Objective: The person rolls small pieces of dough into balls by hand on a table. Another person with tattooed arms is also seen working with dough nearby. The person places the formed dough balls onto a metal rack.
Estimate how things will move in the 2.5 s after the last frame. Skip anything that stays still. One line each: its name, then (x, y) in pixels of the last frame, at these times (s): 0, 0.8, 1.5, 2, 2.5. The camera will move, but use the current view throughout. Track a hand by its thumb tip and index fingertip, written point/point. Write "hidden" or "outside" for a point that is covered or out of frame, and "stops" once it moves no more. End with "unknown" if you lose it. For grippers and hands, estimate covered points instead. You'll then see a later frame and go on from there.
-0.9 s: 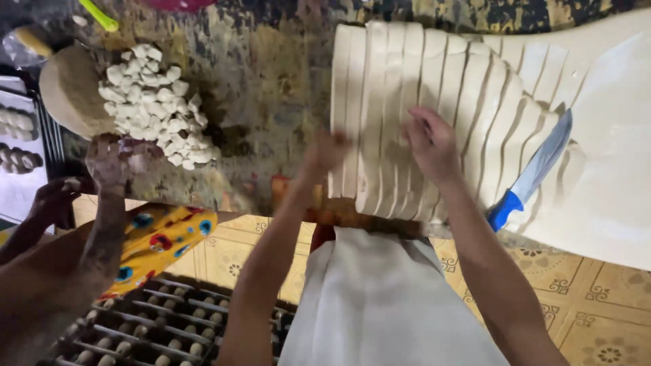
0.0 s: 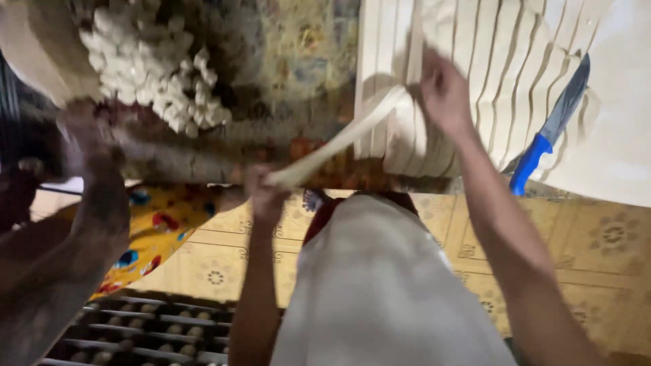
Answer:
long strip of white dough: (351, 132) (307, 161) (301, 166) (313, 153) (319, 149)
left hand: (290, 188)/(266, 171) (260, 178)/(248, 175) (237, 206)/(255, 217) (239, 197)/(256, 204) (258, 200)/(272, 207)
right hand: (428, 72)/(427, 51) (380, 176)/(377, 181) (259, 232)/(251, 216) (273, 225)/(290, 213) (280, 212)/(270, 193)

